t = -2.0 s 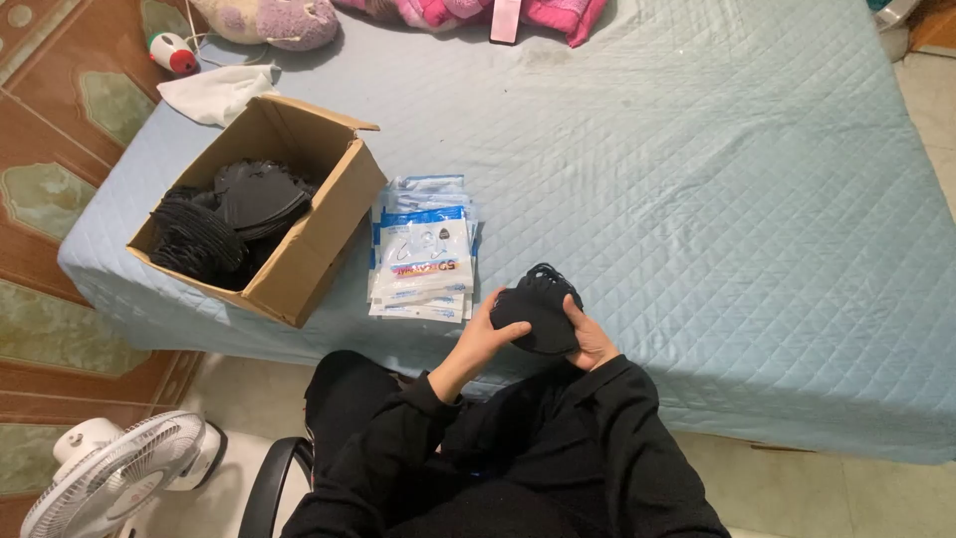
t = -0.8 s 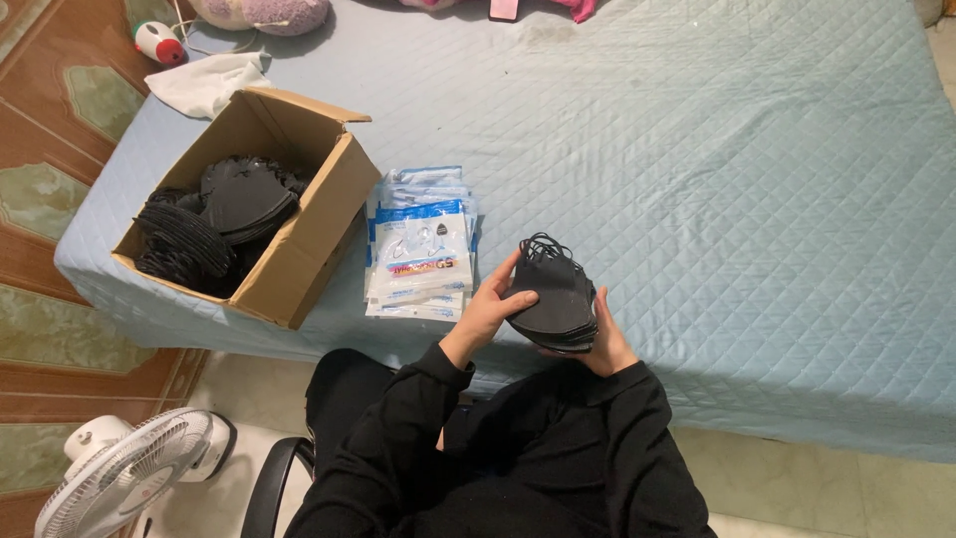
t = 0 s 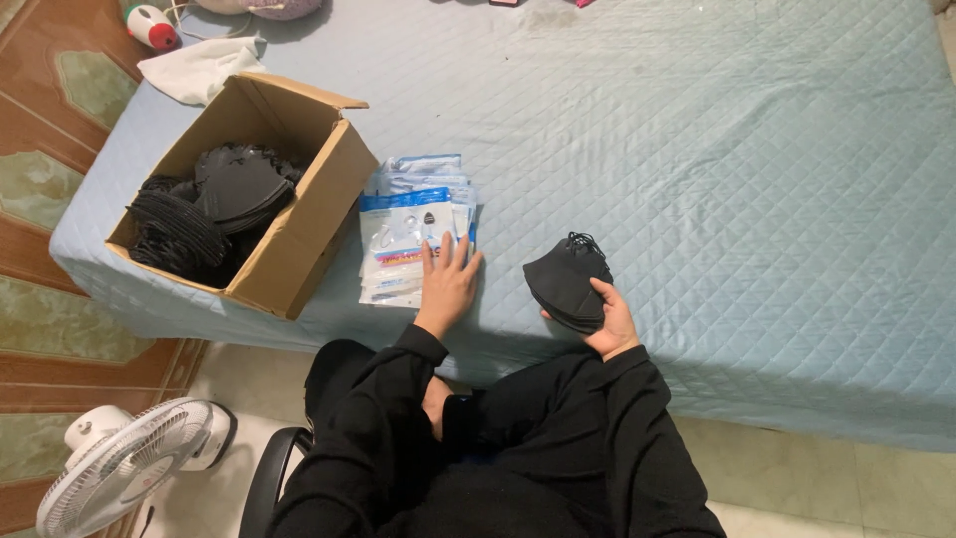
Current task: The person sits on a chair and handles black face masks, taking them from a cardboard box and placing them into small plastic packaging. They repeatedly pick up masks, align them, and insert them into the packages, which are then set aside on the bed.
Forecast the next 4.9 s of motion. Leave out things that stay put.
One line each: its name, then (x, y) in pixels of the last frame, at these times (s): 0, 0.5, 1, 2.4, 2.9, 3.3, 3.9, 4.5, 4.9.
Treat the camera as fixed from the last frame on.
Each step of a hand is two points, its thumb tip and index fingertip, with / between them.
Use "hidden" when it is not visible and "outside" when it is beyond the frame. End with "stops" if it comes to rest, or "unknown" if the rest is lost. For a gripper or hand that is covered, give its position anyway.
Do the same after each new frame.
stack of black face masks: (569, 281) (569, 284) (570, 286) (593, 276) (568, 284) (568, 287) (618, 271) (603, 275) (592, 276)
black face mask: hidden hidden (575, 276) (527, 276) (522, 279) (522, 279) (522, 279) hidden hidden
black face mask: hidden hidden hidden hidden hidden (558, 277) (525, 265) (530, 276) (526, 278)
left hand: (475, 274)/(481, 254) (522, 275)/(509, 251) (531, 279)/(529, 274) (498, 276)/(499, 264) (514, 268)/(511, 251) (528, 277)/(525, 267) (496, 268)/(493, 263) (501, 280)/(503, 267) (509, 278)/(515, 260)
right hand: (589, 276)/(561, 275) (586, 281)/(562, 279) (582, 278)/(558, 280) (612, 272)/(587, 268) (581, 278)/(563, 278) (574, 284)/(561, 281) (629, 268)/(615, 267) (612, 268)/(601, 263) (604, 269)/(594, 264)

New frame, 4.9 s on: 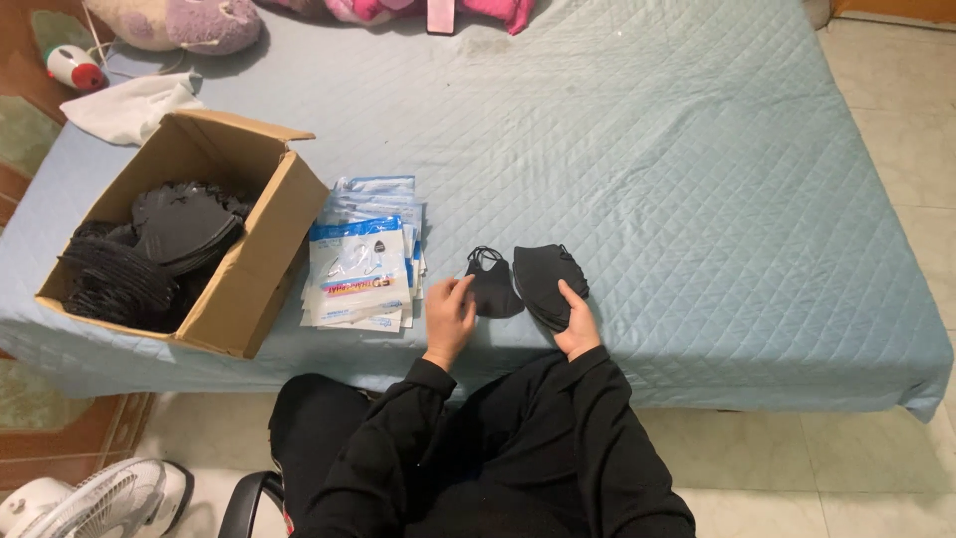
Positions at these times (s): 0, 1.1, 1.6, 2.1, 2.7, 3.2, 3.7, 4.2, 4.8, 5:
stack of black face masks: (548, 284) (552, 285) (550, 288) (557, 287) (553, 285) (526, 300) (560, 291) (556, 290) (536, 294) (527, 297)
black face mask: hidden hidden hidden hidden hidden hidden (487, 245) (476, 289) (470, 281) (470, 281)
right hand: (558, 276)/(549, 272) (561, 282)/(548, 277) (556, 280)/(548, 281) (566, 285)/(550, 278) (571, 287)/(543, 289) (536, 303)/(524, 296) (564, 287)/(550, 289) (565, 286)/(554, 291) (554, 284)/(534, 287) (545, 289)/(528, 291)

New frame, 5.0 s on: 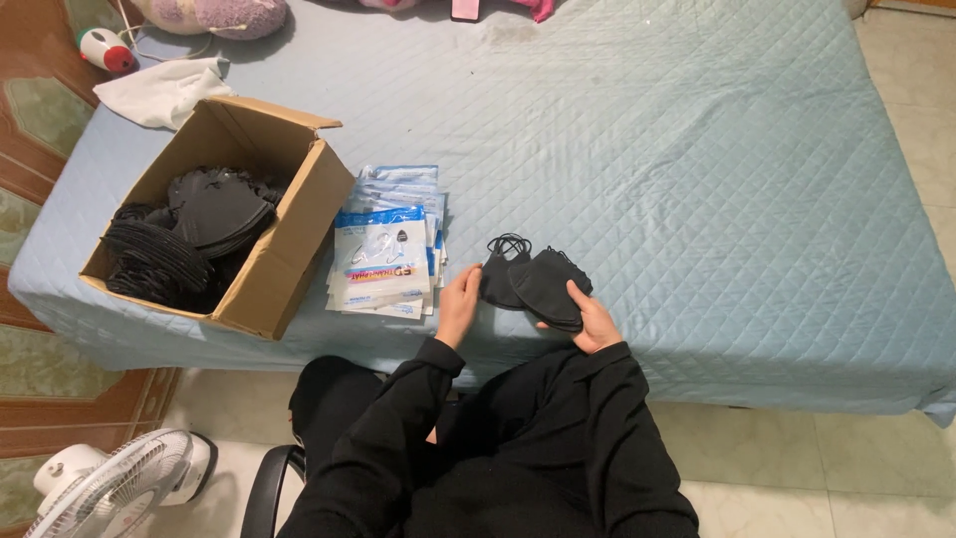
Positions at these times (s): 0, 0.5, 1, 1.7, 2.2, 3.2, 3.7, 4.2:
stack of black face masks: (550, 287) (548, 289) (553, 288) (580, 277) (556, 285) (562, 282) stops
pile of plastic mask packages: (387, 245) (387, 245) (387, 245) (387, 245) (387, 245) (392, 229) stops
black face mask: hidden hidden (536, 282) (507, 276) stops
left hand: (477, 271)/(482, 264) (517, 291)/(506, 270) (507, 277)/(505, 272) (479, 277)/(478, 271) (482, 277)/(480, 268) (410, 277)/(395, 235) (381, 275)/(361, 233) (262, 255)/(239, 243)
right hand: (568, 280)/(550, 282) (561, 285)/(546, 286) (564, 282)/(552, 280) (589, 273)/(576, 274) (567, 278)/(556, 277) stops

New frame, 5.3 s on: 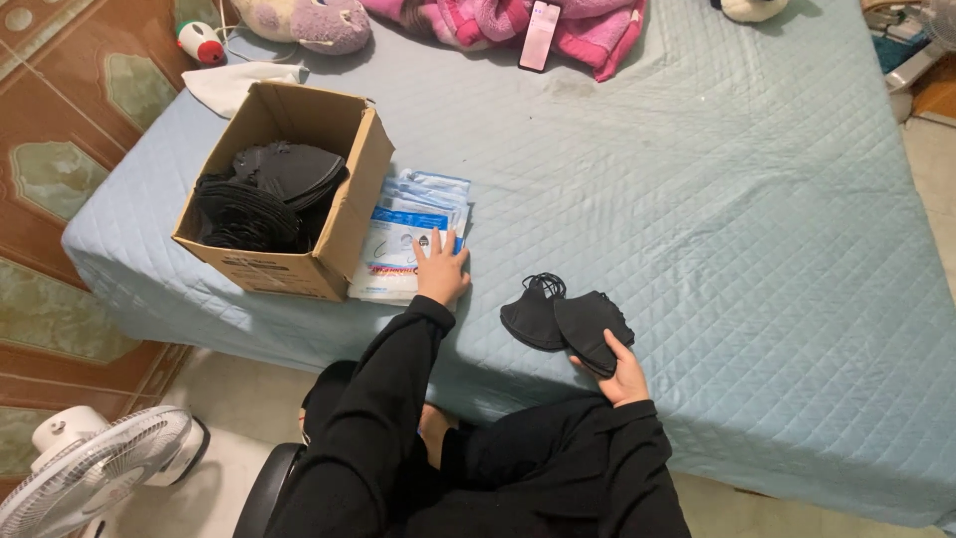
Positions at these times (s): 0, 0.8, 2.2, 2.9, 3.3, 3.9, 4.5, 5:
stack of black face masks: (592, 329) (584, 332) (580, 337) (570, 342) (567, 343) (588, 339) (571, 341) (580, 339)
left hand: (467, 276)/(468, 251) (552, 326)/(544, 299) (512, 306)/(515, 300) (508, 309)/(513, 306) (507, 309)/(512, 308) (498, 313)/(503, 306) (538, 329)/(538, 315) (528, 311)/(530, 310)
right hand: (603, 327)/(590, 323) (590, 336)/(580, 333) (590, 333)/(578, 331) (580, 341)/(575, 333) (577, 341)/(572, 332) (599, 337)/(590, 328) (579, 339)/(574, 328) (584, 333)/(575, 329)

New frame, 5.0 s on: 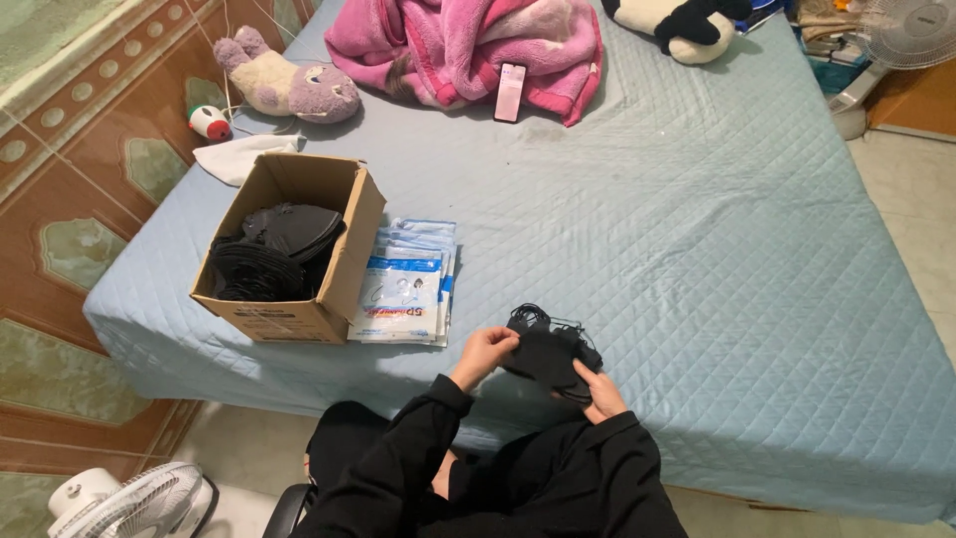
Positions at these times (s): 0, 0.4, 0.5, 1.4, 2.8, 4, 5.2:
stack of black face masks: (569, 363) (592, 354) (589, 354) (578, 354) (573, 352) (578, 360) (568, 366)
black face mask: (541, 354) (522, 346) stops
left hand: (517, 340)/(519, 339) (497, 333)/(498, 331) (495, 340)/(497, 336) (496, 345)/(489, 325) (522, 343)/(523, 341) (504, 528)/outside (531, 362)/(531, 350)
right hand: (571, 357)/(564, 354) (599, 350)/(590, 348) (597, 349)/(588, 349) (585, 349)/(573, 350) (580, 348)/(570, 349) (588, 359)/(574, 352) (575, 363)/(562, 358)

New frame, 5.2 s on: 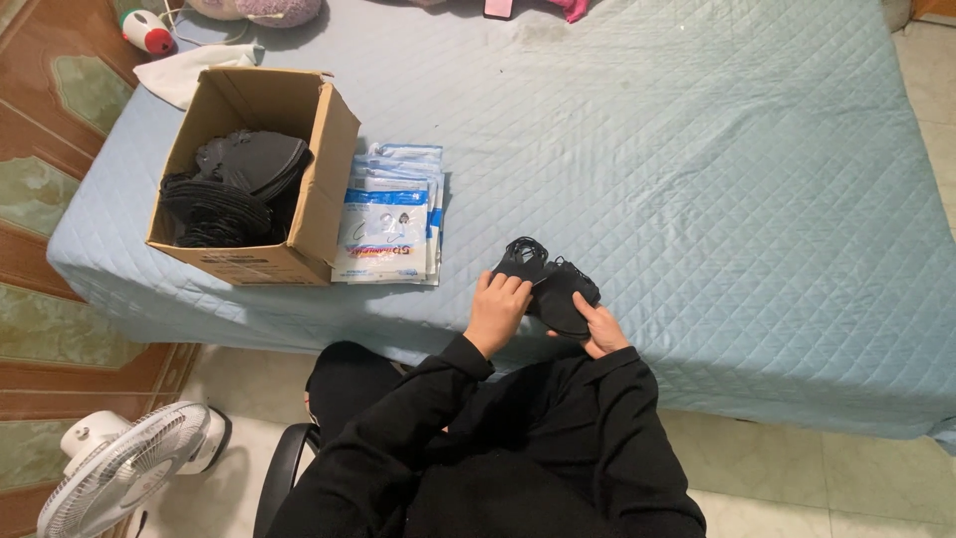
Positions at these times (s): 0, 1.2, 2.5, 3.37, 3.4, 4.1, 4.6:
stack of black face masks: (566, 299) (589, 285) (575, 289) (558, 294) (559, 294) (590, 281) (582, 286)
black face mask: hidden hidden hidden (552, 288) (553, 287) (520, 251) (516, 280)
left hand: (527, 297)/(527, 284) (486, 284)/(489, 272) (484, 280)/(490, 269) (525, 289)/(523, 275) (525, 290)/(524, 276) (487, 253)/(489, 250) (485, 279)/(487, 269)
right hand: (573, 297)/(560, 291) (607, 280)/(589, 279) (594, 280)/(576, 279) (575, 292)/(560, 287) (575, 292)/(559, 288) (603, 277)/(587, 275) (598, 278)/(582, 276)

